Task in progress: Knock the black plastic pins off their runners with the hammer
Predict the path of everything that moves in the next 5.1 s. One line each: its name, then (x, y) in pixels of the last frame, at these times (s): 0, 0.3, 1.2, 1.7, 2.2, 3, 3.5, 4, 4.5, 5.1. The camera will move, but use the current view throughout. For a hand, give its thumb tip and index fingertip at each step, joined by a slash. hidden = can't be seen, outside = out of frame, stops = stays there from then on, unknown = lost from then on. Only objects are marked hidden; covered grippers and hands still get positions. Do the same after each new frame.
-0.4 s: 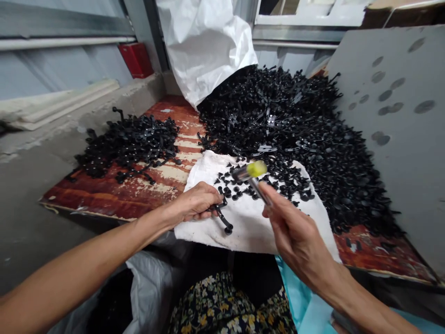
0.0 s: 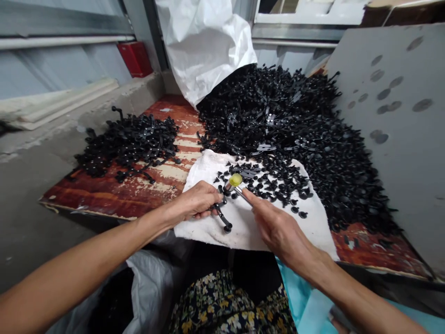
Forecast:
small hammer with yellow and black tips: (252, 201) (260, 213) (268, 219) (272, 221) (253, 215) (279, 216) (279, 214) (279, 215) (275, 216) (286, 207)
black plastic runner with pins: (218, 209) (229, 226) (224, 223) (221, 221) (233, 231) (220, 198) (223, 196) stops
left hand: (221, 198)/(217, 207) (235, 221)/(224, 228) (240, 215)/(226, 217) (228, 216)/(221, 224) (236, 221)/(233, 225) (225, 192)/(222, 195) (229, 191)/(226, 195) (230, 192)/(225, 194) (228, 192)/(223, 191) (232, 193)/(223, 192)
right hand: (261, 214)/(244, 190) (248, 212)/(245, 195) (258, 211)/(258, 203) (263, 211)/(261, 206) (242, 212)/(242, 206) (271, 207)/(272, 203) (273, 206)/(271, 203) (272, 206)/(270, 204) (271, 209)/(263, 197) (281, 215)/(271, 182)

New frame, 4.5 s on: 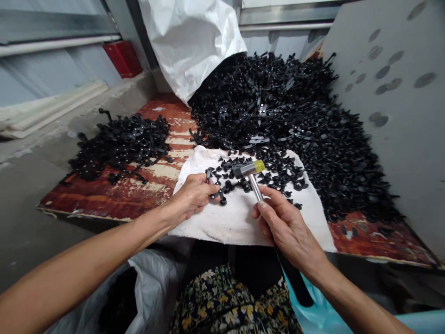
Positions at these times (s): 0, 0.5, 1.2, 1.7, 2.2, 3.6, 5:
small hammer with yellow and black tips: (264, 208) (271, 198) (259, 204) (289, 210) (290, 215) (361, 272) (355, 273)
black plastic runner with pins: (239, 167) (239, 167) (239, 167) (239, 167) (239, 167) (283, 219) (285, 218)
left hand: (219, 186)/(213, 186) (222, 188)/(213, 187) (221, 191)/(214, 190) (140, 103)/(127, 100) (227, 155)/(232, 156) (302, 207)/(280, 225) (301, 206)/(292, 217)
right hand: (258, 201)/(252, 190) (268, 207)/(254, 173) (260, 212)/(242, 183) (283, 205)/(277, 196) (283, 208)/(274, 203) (350, 252)/(344, 251) (345, 258)/(323, 243)

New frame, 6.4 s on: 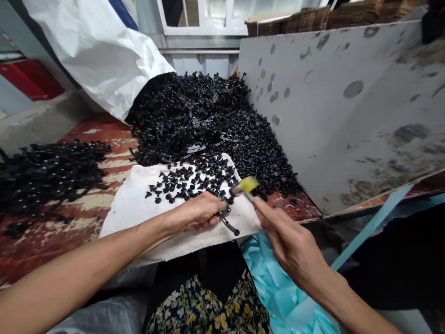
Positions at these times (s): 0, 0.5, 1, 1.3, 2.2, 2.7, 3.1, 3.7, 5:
small hammer with yellow and black tips: (263, 212) (260, 222) (248, 220) (246, 218) (260, 216) (260, 217) (257, 211) (260, 209) (267, 220)
black plastic runner with pins: (222, 216) (233, 223) (228, 226) (223, 218) (209, 203) (210, 203) (211, 204) (212, 202) (218, 213)
left hand: (227, 205)/(215, 216) (230, 213)/(221, 215) (230, 211)/(221, 211) (228, 208)/(224, 207) (215, 196)/(212, 198) (215, 197)/(212, 200) (217, 197)/(209, 197) (214, 196)/(208, 198) (221, 200)/(213, 206)
right hand: (268, 220)/(253, 196) (242, 211)/(245, 215) (233, 208)/(238, 215) (234, 206)/(236, 213) (251, 206)/(250, 212) (249, 207)/(248, 213) (255, 215)/(244, 193) (264, 214)/(248, 188) (262, 209)/(256, 195)

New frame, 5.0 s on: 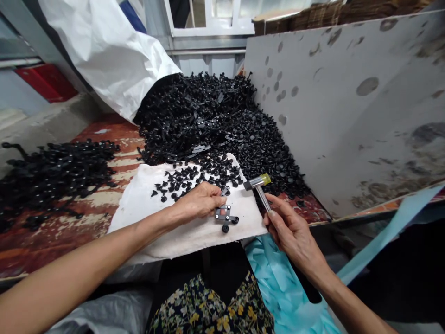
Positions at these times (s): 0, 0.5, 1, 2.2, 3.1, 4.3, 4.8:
small hammer with yellow and black tips: (273, 221) (274, 221) (274, 220) (270, 193) (260, 215) stops
black plastic runner with pins: (222, 212) (224, 210) (222, 210) (219, 209) (230, 233) (207, 208) (210, 203)
left hand: (225, 199)/(218, 205) (227, 197)/(221, 206) (226, 198)/(218, 206) (224, 197)/(216, 203) (231, 222)/(219, 232) (218, 197)/(214, 207) (224, 196)/(214, 203)
right hand: (268, 210)/(262, 195) (269, 210)/(263, 195) (269, 210)/(263, 195) (269, 202)/(253, 176) (241, 213)/(242, 210) (247, 203)/(246, 210) (249, 201)/(247, 208)

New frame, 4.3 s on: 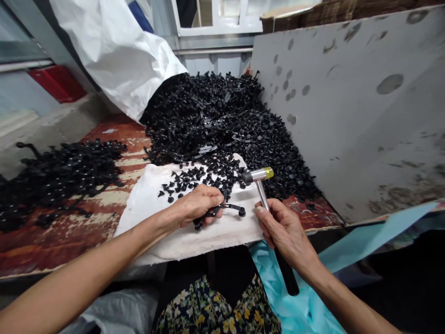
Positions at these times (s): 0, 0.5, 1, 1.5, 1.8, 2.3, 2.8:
small hammer with yellow and black tips: (268, 215) (271, 215) (271, 215) (269, 216) (268, 194) (257, 196) (264, 202)
right hand: (256, 206)/(256, 213) (258, 204)/(256, 211) (259, 204)/(256, 211) (261, 207)/(252, 195) (268, 201)/(253, 175) (265, 206)/(246, 183) (262, 208)/(252, 193)

